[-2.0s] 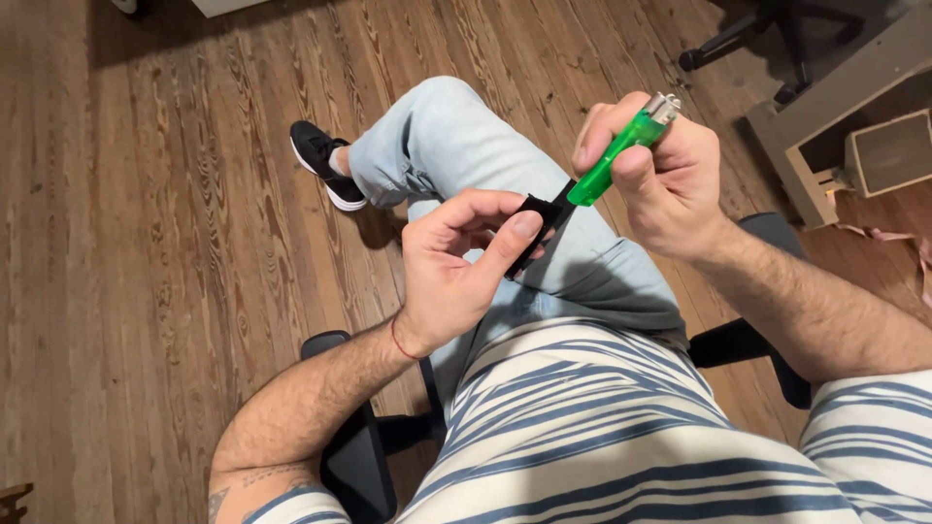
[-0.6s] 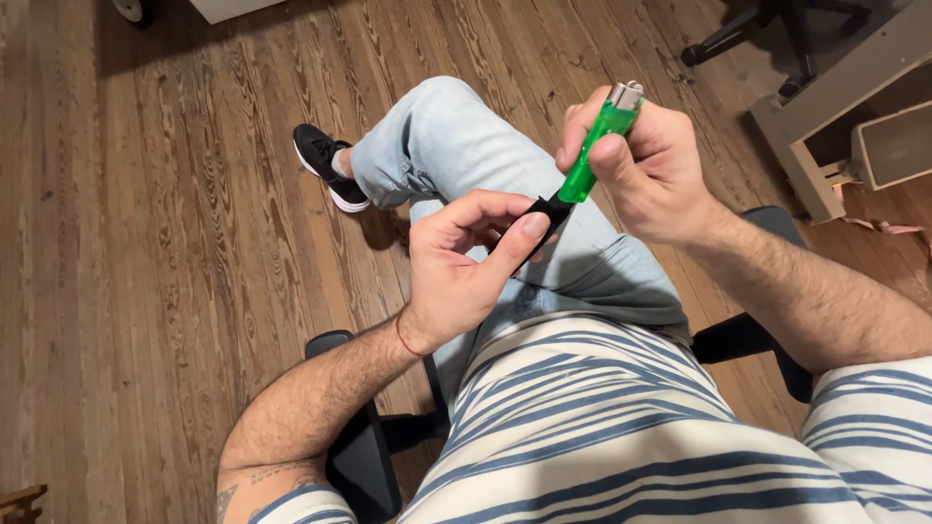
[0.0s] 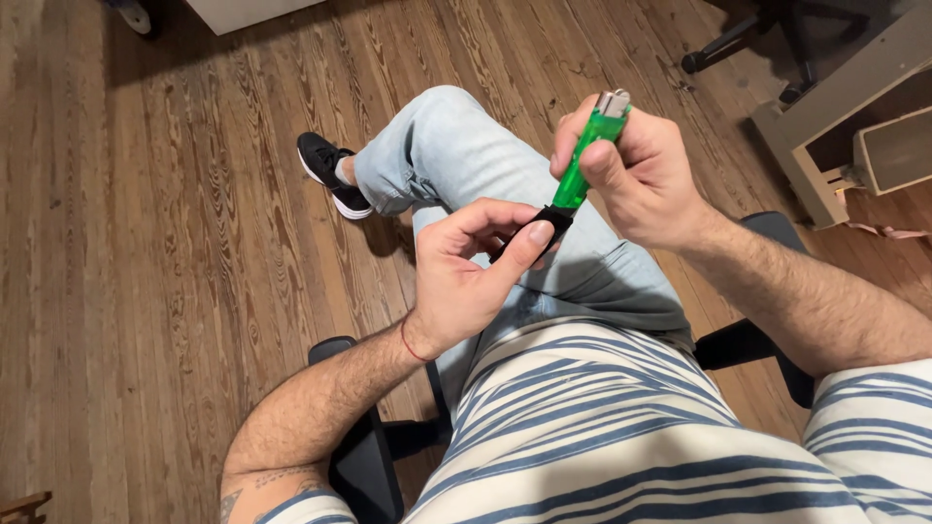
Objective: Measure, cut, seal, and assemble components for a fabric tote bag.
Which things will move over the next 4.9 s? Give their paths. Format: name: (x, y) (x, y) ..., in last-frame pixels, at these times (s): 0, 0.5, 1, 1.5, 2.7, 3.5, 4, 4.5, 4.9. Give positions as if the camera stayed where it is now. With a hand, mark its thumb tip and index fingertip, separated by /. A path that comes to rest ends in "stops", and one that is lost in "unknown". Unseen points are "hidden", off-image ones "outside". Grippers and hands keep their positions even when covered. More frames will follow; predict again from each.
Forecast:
green lighter: (591, 150) (585, 149) (614, 135) (724, 140) outside outside (757, 120) (650, 202) (714, 131)
black webbing strap: (550, 223) (551, 223) (537, 227) (563, 197) (630, 296) (639, 301) (658, 324) (602, 326) (558, 214)
left hand: (540, 235)/(544, 219) (542, 235)/(545, 219) (512, 212)/(509, 196) (571, 275)/(559, 259) unknown
right hand: (594, 163)/(562, 166) (588, 158)/(559, 166) (567, 163)/(548, 167) (599, 149)/(593, 152) outside outside (675, 121)/(668, 128) (596, 200)/(589, 197) (654, 127)/(653, 126)

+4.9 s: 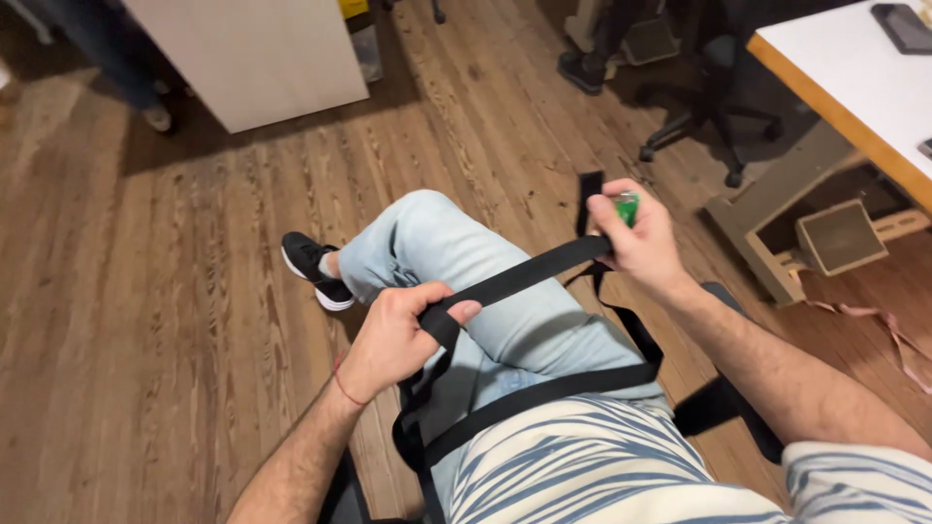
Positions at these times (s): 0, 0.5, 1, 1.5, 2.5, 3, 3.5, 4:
green lighter: (626, 208) (751, 277) outside outside hidden hidden hidden hidden
black webbing strap: (517, 277) (543, 355) outside outside outside outside outside outside
left hand: (475, 310)/(460, 313) (424, 396)/(476, 366) outside/(728, 509) outside outside unknown
right hand: (593, 207)/(593, 207) (704, 260)/(711, 265) outside outside outside unknown

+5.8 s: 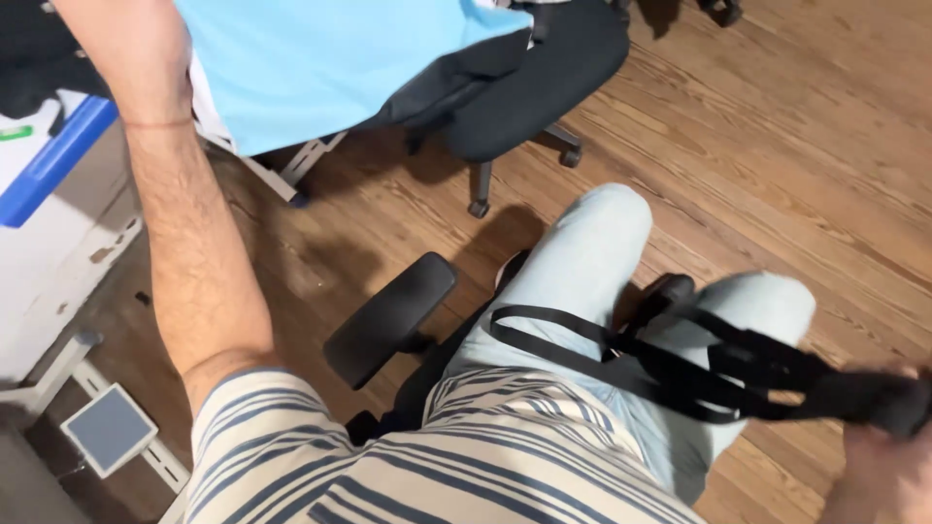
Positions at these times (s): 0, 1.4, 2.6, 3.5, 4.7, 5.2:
black webbing strap: (728, 381) (338, 422) (310, 423) (355, 339) (340, 364) (332, 407)
pink, blue and black tote bag: hidden (213, 344) (185, 400) (209, 320) (174, 341) (225, 383)
right hand: outside/(915, 390) (190, 233)/(204, 237) (230, 293)/(250, 287) (290, 247)/(324, 225) (274, 238)/(316, 243) (326, 320)/(368, 288)

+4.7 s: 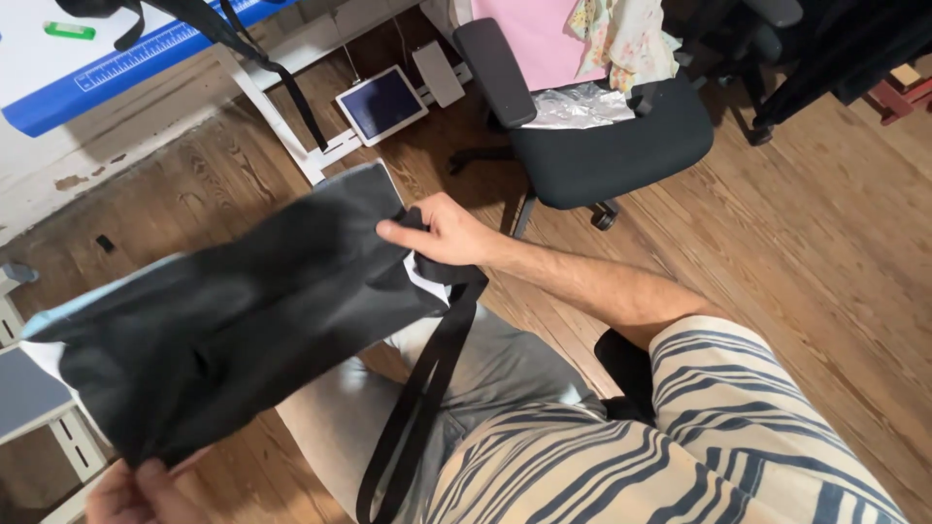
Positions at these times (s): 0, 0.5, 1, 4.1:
black webbing strap: (427, 386) (415, 433) (498, 291) outside
pink, blue and black tote bag: (240, 320) (291, 381) (324, 371) outside
right hand: (390, 235)/(423, 249) (426, 336)/(470, 310) (452, 288)/(479, 285) outside

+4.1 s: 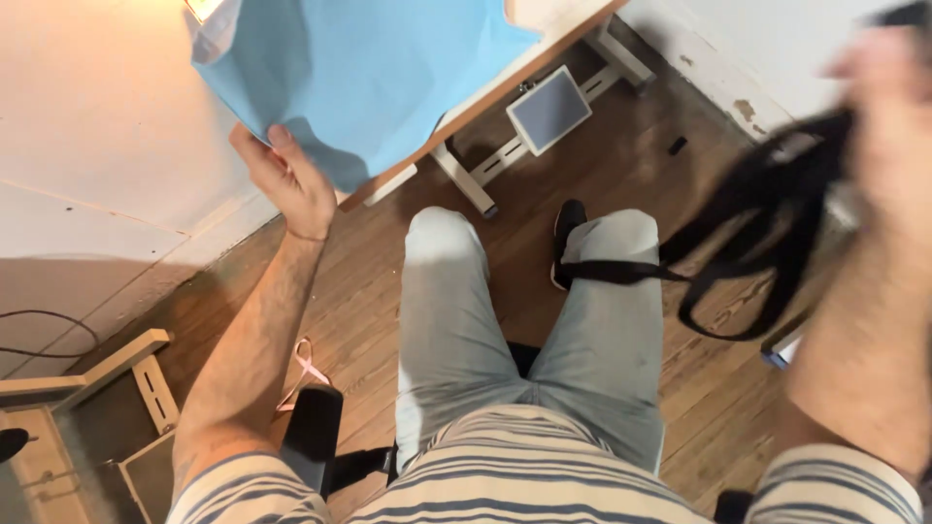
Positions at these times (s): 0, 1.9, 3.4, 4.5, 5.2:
black webbing strap: (772, 204) hidden hidden (454, 344) (488, 271)
pink, blue and black tote bag: (364, 73) outside hidden outside outside
left hand: (278, 130)/(269, 114) outside (500, 181)/(471, 157) (286, 477)/(249, 481) (573, 210)/(545, 193)
right hand: (877, 45)/(840, 78) (494, 157)/(510, 154) (477, 193)/(474, 206) (482, 143)/(502, 146) (560, 191)/(559, 191)

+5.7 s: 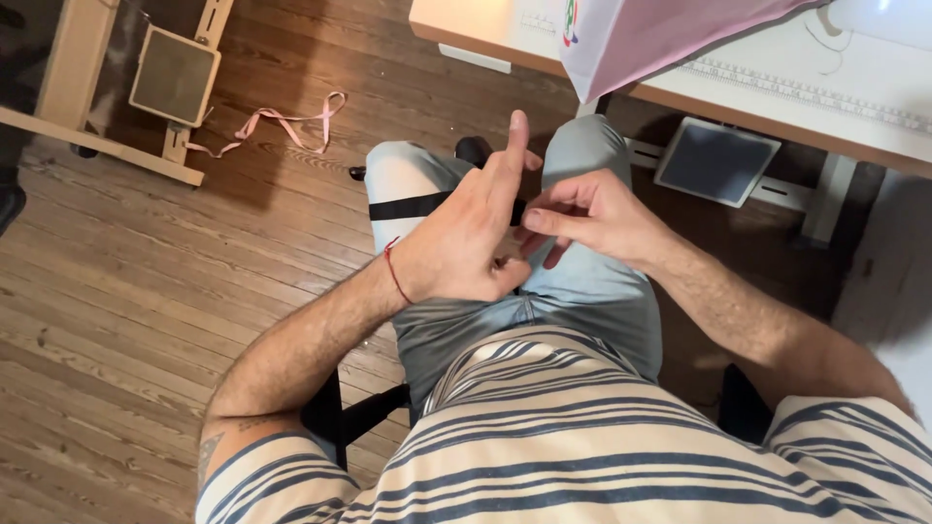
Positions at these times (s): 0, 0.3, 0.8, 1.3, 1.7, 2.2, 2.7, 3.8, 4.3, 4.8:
black webbing strap: (408, 208) (514, 202) (453, 84) outside outside outside (335, 278) (340, 309) (294, 328) (343, 158)
pink, blue and black tote bag: (655, 32) (655, 32) (655, 32) (655, 32) outside outside (309, 291) (307, 282) (304, 252) (343, 274)
left hand: (512, 257)/(522, 116) (495, 228)/(494, 161) outside/(229, 7) outside (590, 93)/(634, 56) (572, 200)/(558, 177) (438, 366)/(429, 359) (355, 224)/(367, 234) (327, 91)/(374, 114) (348, 179)/(333, 175)
right hand: (532, 219)/(525, 223) (560, 203)/(554, 210) (656, 166)/(651, 169) (669, 82)/(653, 82) (627, 105)/(615, 98) (634, 126)/(619, 122) (476, 209)/(467, 211) (418, 254)/(418, 235) unknown

